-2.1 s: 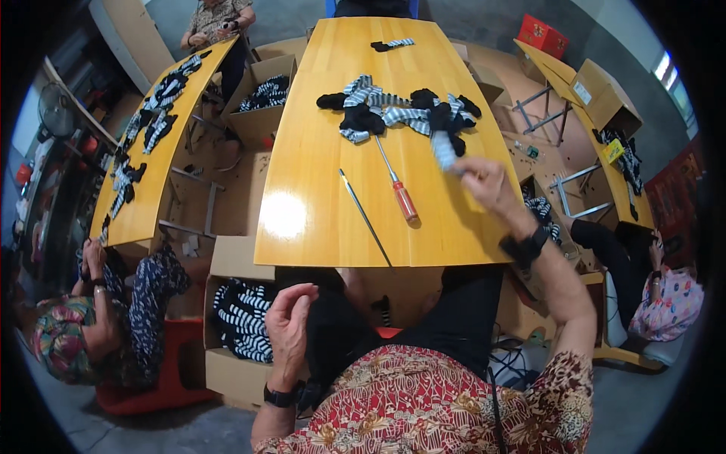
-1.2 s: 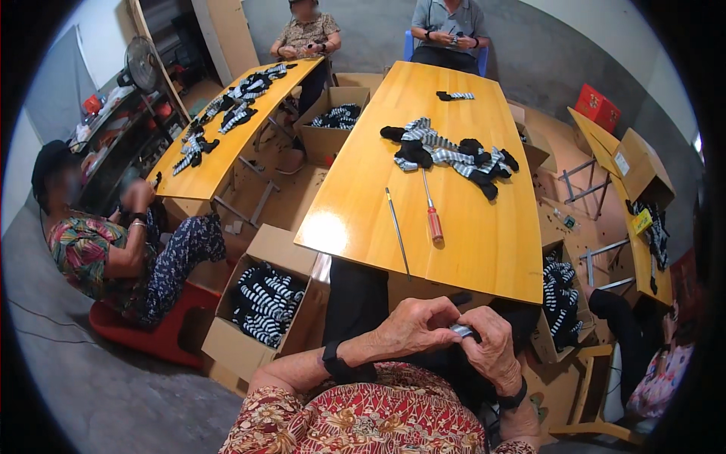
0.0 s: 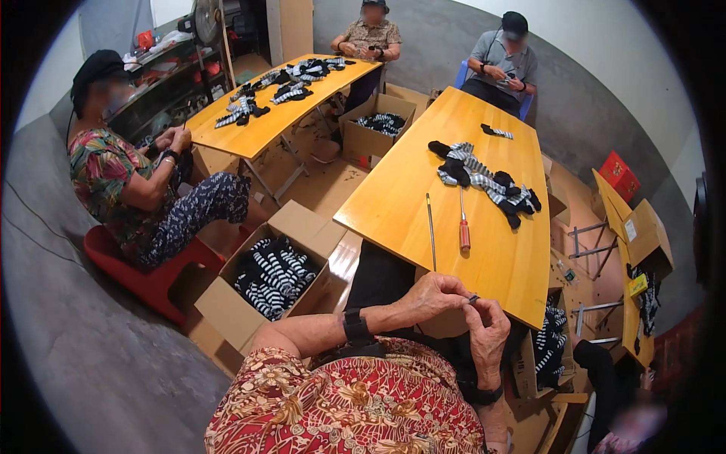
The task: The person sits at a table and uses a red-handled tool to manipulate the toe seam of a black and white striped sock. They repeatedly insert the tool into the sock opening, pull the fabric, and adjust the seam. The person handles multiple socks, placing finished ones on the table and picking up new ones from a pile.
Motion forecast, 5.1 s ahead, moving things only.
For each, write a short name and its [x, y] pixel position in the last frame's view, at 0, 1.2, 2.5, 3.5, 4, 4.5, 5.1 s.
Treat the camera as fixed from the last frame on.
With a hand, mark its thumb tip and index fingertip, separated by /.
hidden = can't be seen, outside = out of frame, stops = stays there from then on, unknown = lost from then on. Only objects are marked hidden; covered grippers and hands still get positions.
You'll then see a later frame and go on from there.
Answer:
black and white striped sock: [473, 300] [480, 302] [457, 297] [475, 285] [464, 287] [466, 286] [459, 264]
left hand: [466, 301]/[467, 300] [479, 297]/[473, 296] [452, 296]/[455, 288] [470, 281]/[467, 281] [462, 269]/[459, 274] [468, 282]/[466, 275] [457, 287]/[459, 283]
right hand: [469, 307]/[473, 306] [482, 299]/[481, 301] [463, 299]/[464, 299] [482, 283]/[480, 283] [475, 288]/[477, 289] [478, 283]/[476, 284] [462, 295]/[464, 288]

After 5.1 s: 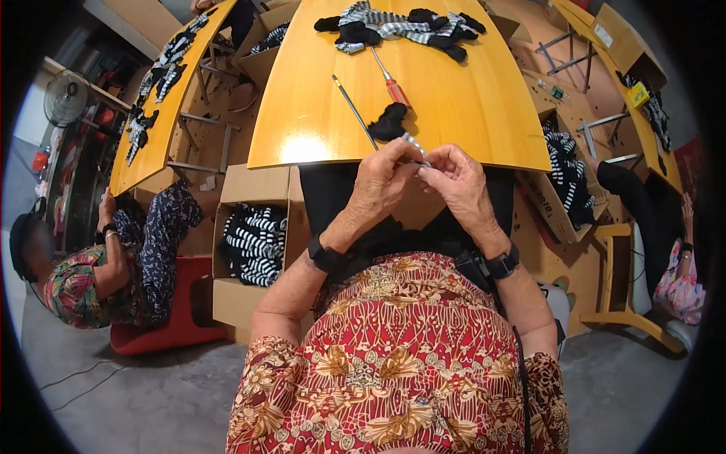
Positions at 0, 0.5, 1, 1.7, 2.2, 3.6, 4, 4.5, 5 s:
black and white striped sock: [403, 134] [397, 135] [407, 152] [404, 147] [402, 142] [417, 158] [425, 158] [429, 156] [436, 145]
left hand: [416, 163]/[415, 158] [410, 165]/[407, 165] [413, 163]/[410, 166] [405, 152]/[403, 157] [403, 147]/[400, 151] [415, 147]/[416, 149] [421, 166]/[420, 161] [420, 158]/[418, 157] [432, 154]/[432, 149]
right hand: [427, 170]/[426, 160] [421, 166]/[420, 163] [428, 171]/[429, 161] [426, 162]/[421, 155] [425, 155]/[425, 152] [434, 179]/[431, 170] [438, 172]/[438, 168] [445, 167]/[442, 159] [448, 159]/[443, 152]

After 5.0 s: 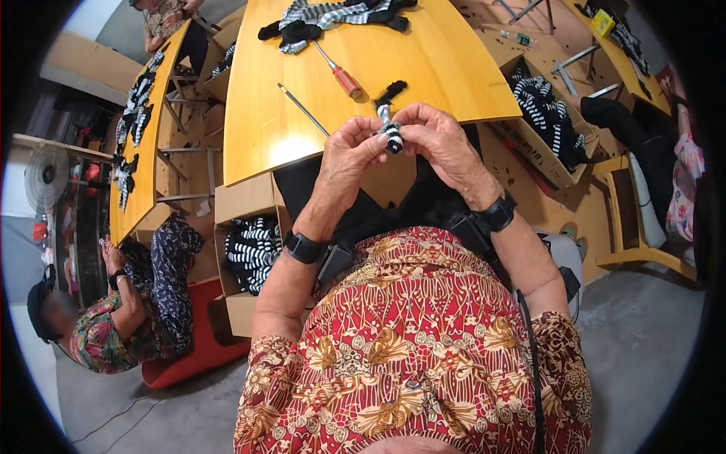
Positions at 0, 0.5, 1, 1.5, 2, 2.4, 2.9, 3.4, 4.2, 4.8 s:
black and white striped sock: [388, 120] [392, 127] [395, 127] [392, 134] [397, 126] [394, 125] [379, 127] [382, 127] [378, 123] [373, 127]
left hand: [385, 131]/[386, 126] [389, 132]/[387, 132] [389, 131]/[387, 133] [383, 128]/[380, 131] [393, 136]/[392, 129] [390, 134]/[384, 130] [381, 132]/[379, 129] [378, 130]/[378, 123] [369, 124]/[365, 123] [362, 133]/[360, 129]
right hand: [404, 131]/[397, 125] [407, 130]/[404, 127] [403, 128]/[402, 124] [406, 131]/[403, 128] [408, 123]/[406, 120] [403, 129]/[403, 126] [397, 134]/[398, 129] [398, 131]/[398, 125] [394, 127]/[393, 122] [388, 136]/[387, 128]

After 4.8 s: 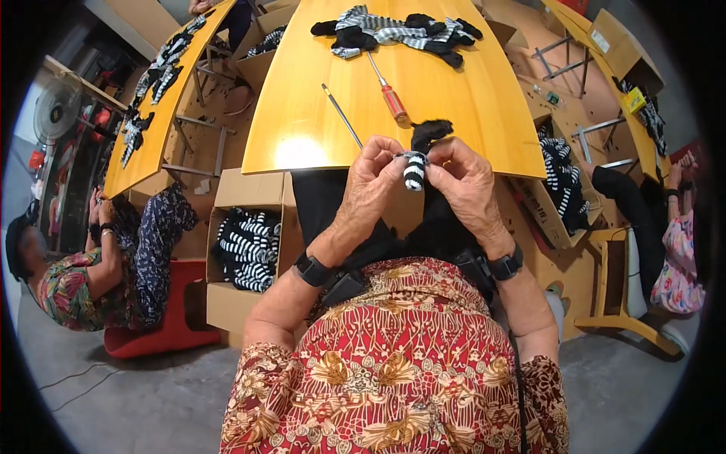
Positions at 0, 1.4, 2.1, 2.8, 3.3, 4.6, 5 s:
black and white striped sock: [417, 158] [423, 162] [423, 173] [415, 156] [420, 157] [432, 167] [416, 162]
left hand: [407, 161]/[403, 156] [418, 156]/[416, 156] [416, 169]/[411, 165] [411, 152]/[408, 153] [400, 152]/[400, 149] [417, 162]/[413, 162] [405, 146]/[399, 146]
right hand: [428, 170]/[429, 162] [438, 163]/[441, 160] [435, 161]/[431, 154] [430, 156]/[433, 159] [435, 160]/[436, 157] [433, 145]/[433, 149] [427, 148]/[427, 150]

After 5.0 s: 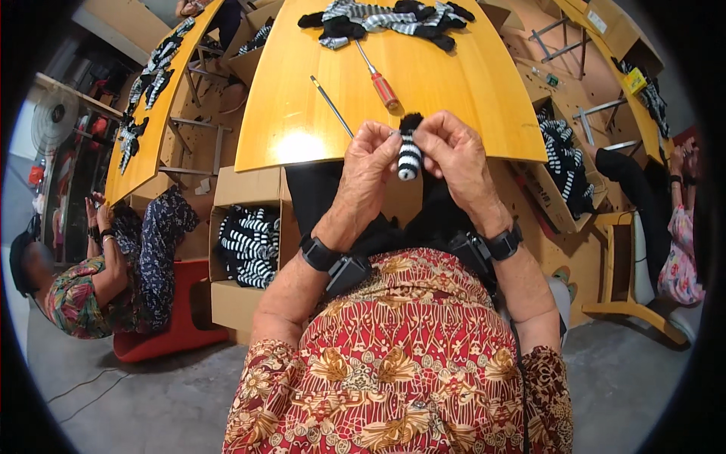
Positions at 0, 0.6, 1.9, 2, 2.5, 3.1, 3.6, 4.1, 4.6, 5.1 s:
black and white striped sock: [408, 150] [414, 147] [425, 133] [427, 127] [407, 154] [415, 161] [427, 186] [413, 130] [414, 148] [405, 147]
left hand: [397, 133]/[391, 134] [401, 137]/[403, 142] [396, 144]/[396, 120] [396, 140]/[394, 119] [385, 131]/[388, 129] [393, 141]/[395, 125] [418, 190]/[427, 182] [394, 144]/[402, 138] [402, 160]/[408, 158] [388, 153]/[395, 154]
right hand: [419, 134]/[420, 137] [417, 125]/[416, 131] [443, 119]/[440, 110] [447, 118]/[448, 106] [432, 141]/[419, 138] [421, 138]/[424, 142] [417, 150]/[417, 153] [407, 133]/[401, 119] [409, 138]/[413, 137] [401, 145]/[409, 136]

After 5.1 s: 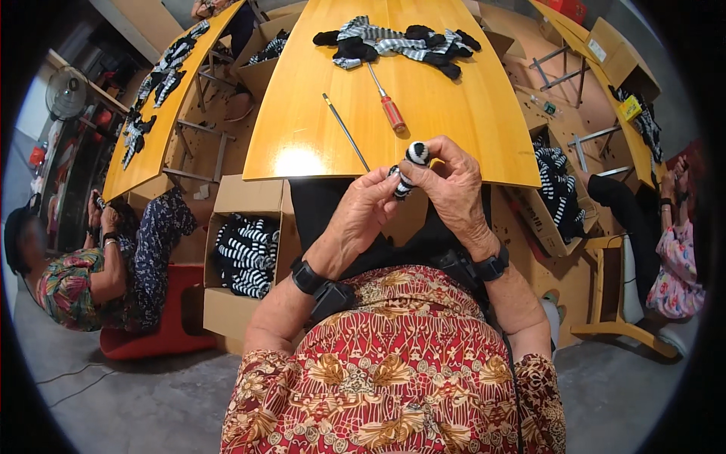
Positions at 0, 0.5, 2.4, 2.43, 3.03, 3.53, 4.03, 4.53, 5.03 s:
black and white striped sock: [411, 168] [403, 164] [324, 188] [324, 188] [321, 189] [310, 191] [318, 195] [320, 196] [309, 184]
red-handled screwdriver: [383, 95] [383, 95] [447, 216] [447, 215] [435, 216] [450, 207] [441, 213] [434, 214] [421, 200]
left hand: [395, 173]/[401, 174] [393, 194]/[390, 147] [321, 194]/[336, 178] [319, 194]/[337, 179] [311, 192]/[351, 184] [290, 187]/[333, 180] [299, 189]/[336, 188] [309, 177]/[339, 196] [304, 183]/[330, 178]
right hand: [407, 166]/[415, 158] [386, 174]/[399, 162] [506, 245]/[490, 212] [506, 245]/[490, 212] [489, 243]/[470, 212] [501, 238]/[485, 207] [503, 242]/[486, 209] [494, 233]/[472, 206] [473, 236]/[457, 204]

